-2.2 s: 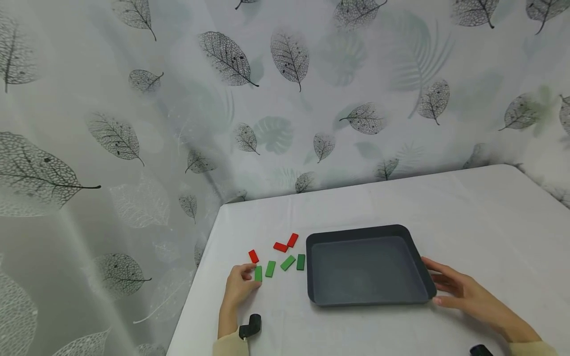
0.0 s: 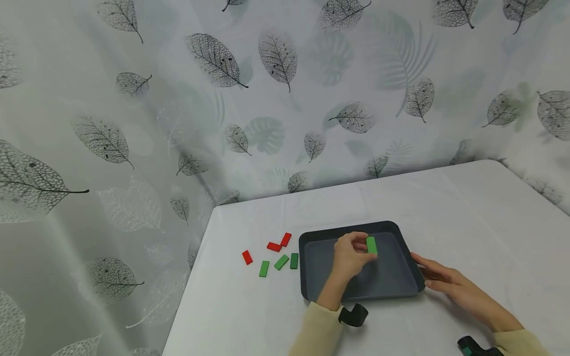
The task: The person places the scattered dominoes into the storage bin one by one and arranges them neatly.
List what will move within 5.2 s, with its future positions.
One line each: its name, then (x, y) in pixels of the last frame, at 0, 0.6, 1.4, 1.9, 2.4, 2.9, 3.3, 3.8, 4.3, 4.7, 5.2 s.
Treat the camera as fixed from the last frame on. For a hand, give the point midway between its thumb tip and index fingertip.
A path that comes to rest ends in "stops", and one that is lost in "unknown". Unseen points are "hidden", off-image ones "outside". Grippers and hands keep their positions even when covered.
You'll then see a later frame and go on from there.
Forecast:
light green domino: (371, 245) (394, 252) (401, 256) stops
red domino: (247, 257) (247, 257) (247, 257) (247, 257) (247, 257) (247, 257) (247, 257) (247, 256) (247, 255) (245, 252) (261, 238)
left hand: (375, 247) (397, 252) (404, 257) (402, 256) (367, 241) (257, 243) (247, 254) (247, 258) (249, 258) (247, 254) (263, 237)

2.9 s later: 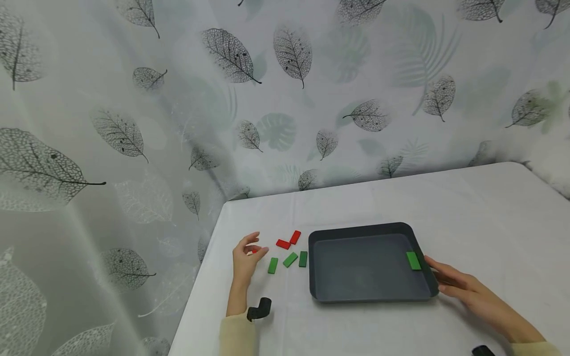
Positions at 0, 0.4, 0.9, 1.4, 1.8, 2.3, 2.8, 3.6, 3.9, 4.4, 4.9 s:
red domino: (255, 252) (255, 252) (256, 253) (256, 252) (255, 249) (271, 235) (323, 232) (395, 247) (402, 254) (405, 260) (405, 260)
left hand: (267, 241) (256, 251) (257, 255) (258, 255) (256, 250) (273, 235) (324, 232) (397, 248) (405, 254) (408, 260) (408, 262)

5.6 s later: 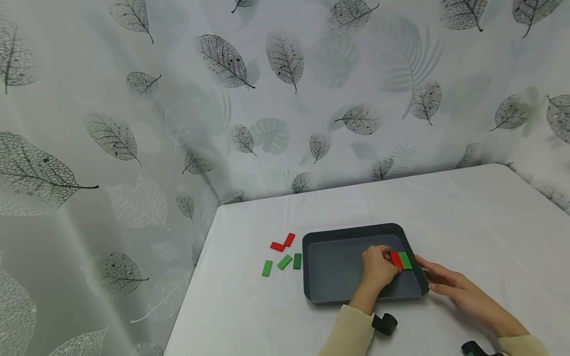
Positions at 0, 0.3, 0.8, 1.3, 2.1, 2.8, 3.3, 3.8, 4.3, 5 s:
light green domino: (267, 268) (267, 268) (267, 268) (267, 268) (266, 267) (264, 263) (279, 246) (344, 243) (379, 251) (387, 260)
left hand: (398, 259) (391, 242) (298, 232) (265, 257) (269, 267) (267, 264) (283, 247) (346, 244) (381, 252) (390, 261)

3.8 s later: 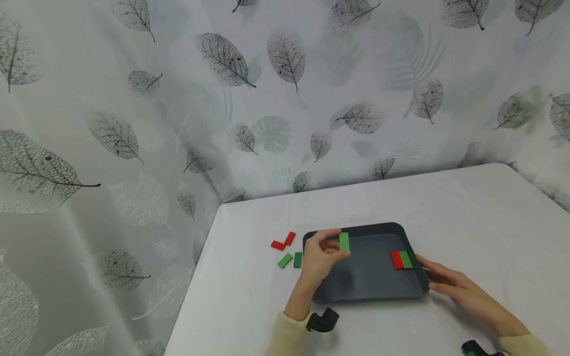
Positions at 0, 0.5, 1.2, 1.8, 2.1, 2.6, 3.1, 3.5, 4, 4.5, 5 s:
light green domino: (345, 242) (380, 249) (388, 259) stops
left hand: (347, 243) (381, 251) (390, 259) (391, 262) (391, 262) (390, 260) (347, 232) (284, 245) (285, 261) (288, 263) (291, 263)

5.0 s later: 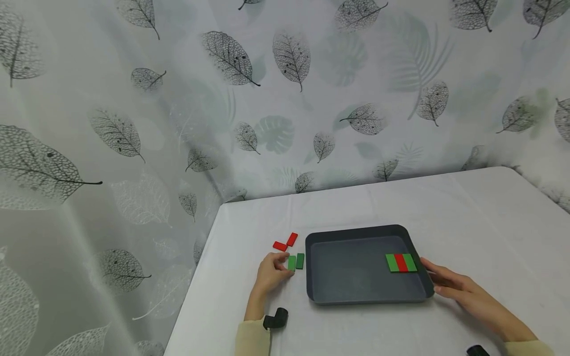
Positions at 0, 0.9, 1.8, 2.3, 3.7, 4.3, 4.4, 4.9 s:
light green domino: (292, 263) (287, 256) (358, 245) (382, 255) (384, 262) stops
left hand: (293, 265) (291, 256) (361, 245) (384, 257) (386, 263) (382, 250) (373, 244) (295, 238)

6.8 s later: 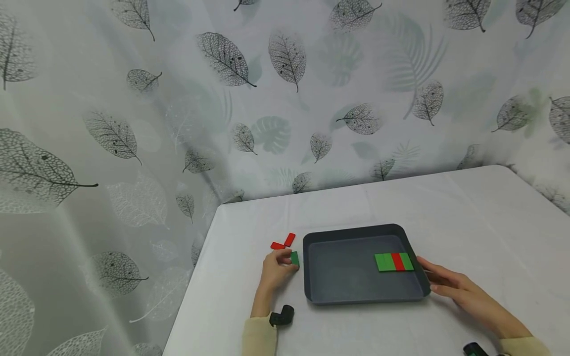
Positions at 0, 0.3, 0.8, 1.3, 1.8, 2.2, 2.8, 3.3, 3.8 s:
dark green domino: (295, 258) (291, 254) (303, 239) (343, 238) (367, 250) (372, 256) (373, 260) stops
left hand: (297, 260) (294, 256) (306, 240) (345, 238) (370, 251) (374, 257) (375, 262) stops

